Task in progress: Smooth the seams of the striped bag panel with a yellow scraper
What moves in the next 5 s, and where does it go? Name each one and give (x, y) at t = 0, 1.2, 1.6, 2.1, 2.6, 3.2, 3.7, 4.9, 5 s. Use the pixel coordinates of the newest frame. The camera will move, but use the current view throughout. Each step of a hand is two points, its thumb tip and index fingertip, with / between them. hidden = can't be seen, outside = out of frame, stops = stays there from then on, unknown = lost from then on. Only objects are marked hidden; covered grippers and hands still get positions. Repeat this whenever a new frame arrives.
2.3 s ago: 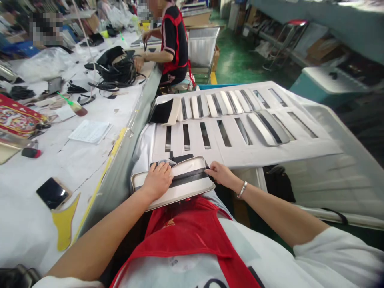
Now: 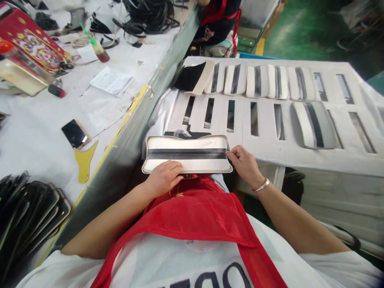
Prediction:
left hand: (182, 177)/(183, 173) (181, 173)/(184, 172) (181, 173)/(182, 175) (181, 170)/(181, 171) (184, 173)/(184, 174) (190, 176)/(193, 172) (192, 179)/(195, 173) (208, 179)/(211, 171) (209, 178)/(213, 171)
right hand: (226, 152)/(232, 158) (188, 176)/(191, 174) (190, 171)/(194, 175) (191, 170)/(193, 173) (197, 174)/(201, 171) (202, 171)/(201, 172) (218, 173)/(217, 173) (225, 172)/(223, 173) (225, 171)/(223, 173)

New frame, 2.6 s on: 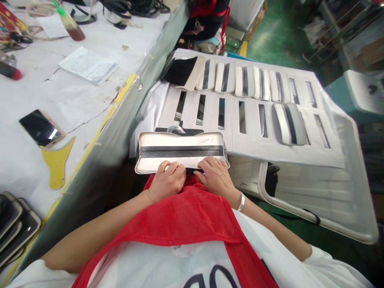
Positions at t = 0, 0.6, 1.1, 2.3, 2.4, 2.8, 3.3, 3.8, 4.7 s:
left hand: (183, 171)/(182, 172) (189, 174)/(192, 170) (191, 176)/(193, 170) (207, 176)/(209, 168) (208, 175)/(211, 167) (208, 167)/(209, 156) (203, 136)/(206, 136) (202, 139)/(205, 140) (157, 135)/(162, 133)
right hand: (195, 172)/(199, 168) (201, 168)/(199, 169) (217, 169)/(215, 170) (222, 168)/(221, 169) (223, 168)/(221, 170) (228, 155)/(230, 145) (215, 135)/(212, 134) (216, 137)/(212, 139) (175, 133)/(180, 132)

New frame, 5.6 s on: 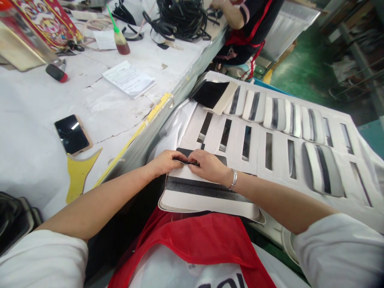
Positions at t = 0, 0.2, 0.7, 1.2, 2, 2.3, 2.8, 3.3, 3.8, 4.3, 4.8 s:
left hand: (182, 165)/(188, 161) (182, 166)/(187, 161) (182, 167)/(186, 164) (183, 166)/(187, 162) (182, 166)/(187, 164) (182, 168)/(188, 168) (183, 168)/(188, 168) (183, 169)/(189, 158) (182, 168)/(189, 165) (181, 171)/(191, 168) (191, 174)/(196, 172)
right hand: (191, 165)/(190, 164) (189, 162)/(189, 165) (189, 164)/(191, 166) (189, 162)/(190, 165) (190, 167)/(192, 169) (190, 168)/(191, 170) (200, 169)/(194, 169) (190, 166)/(191, 167) (196, 170)/(191, 169) (205, 175)/(196, 169) (216, 181)/(208, 171)

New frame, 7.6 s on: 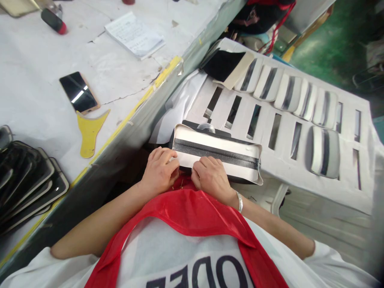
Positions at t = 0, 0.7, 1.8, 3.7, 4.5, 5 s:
black bag with white striped panel: (216, 154) (217, 157) (217, 157) (239, 163) (218, 157) (206, 158)
yellow plastic scraper: (91, 132) (91, 132) (91, 132) (160, 145) (257, 172) (250, 172)
left hand: (177, 167)/(177, 167) (176, 164)/(178, 163) (204, 182)/(213, 179) (184, 170)/(177, 176) (258, 150)/(260, 153) (262, 145)/(252, 152)
right hand: (193, 169)/(196, 172) (193, 181)/(184, 169) (236, 191)/(244, 172) (231, 188)/(214, 177) (284, 168)/(279, 176) (276, 168)/(272, 170)

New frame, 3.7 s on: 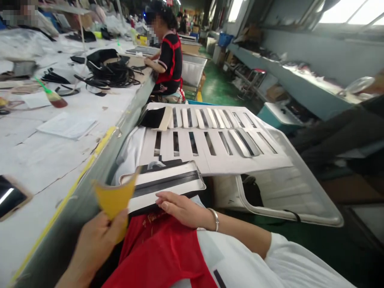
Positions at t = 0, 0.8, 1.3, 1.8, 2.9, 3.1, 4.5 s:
black bag with white striped panel: (165, 184) (164, 185) (159, 191) (159, 189) (161, 187) (162, 187) (168, 190)
yellow plastic scraper: (115, 202) (206, 177) (202, 178) (209, 176) (201, 168) (201, 169) (205, 180)
left hand: (126, 213)/(124, 223) (189, 165)/(196, 165) (194, 160)/(194, 167) (194, 160)/(198, 167) (191, 158)/(190, 162) (191, 159)/(190, 164) (196, 168)/(191, 168)
right hand: (162, 206)/(154, 204) (208, 169)/(213, 175) (205, 171)/(207, 174) (209, 169)/(217, 175) (192, 156)/(196, 161) (191, 156)/(195, 162) (196, 165)/(203, 173)

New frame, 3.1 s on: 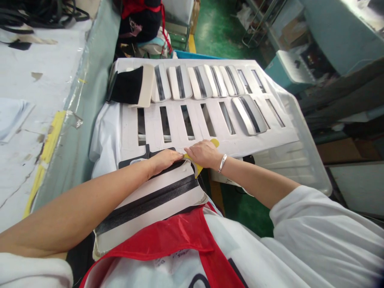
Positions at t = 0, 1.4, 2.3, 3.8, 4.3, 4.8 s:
black bag with white striped panel: (149, 204) (159, 199) (151, 202) (156, 195) (152, 196) (151, 200)
yellow plastic scraper: (199, 162) (205, 178) (129, 175) (104, 186) (118, 183) (135, 182)
left hand: (186, 157)/(184, 164) (193, 167)/(186, 163) (73, 203)/(107, 186) (93, 210)/(113, 202) (89, 204)/(105, 191) (103, 192)/(113, 184)
right hand: (185, 151)/(192, 155) (193, 164)/(202, 169) (105, 173)/(124, 167) (78, 211)/(98, 193) (84, 201)/(110, 185) (103, 187)/(128, 178)

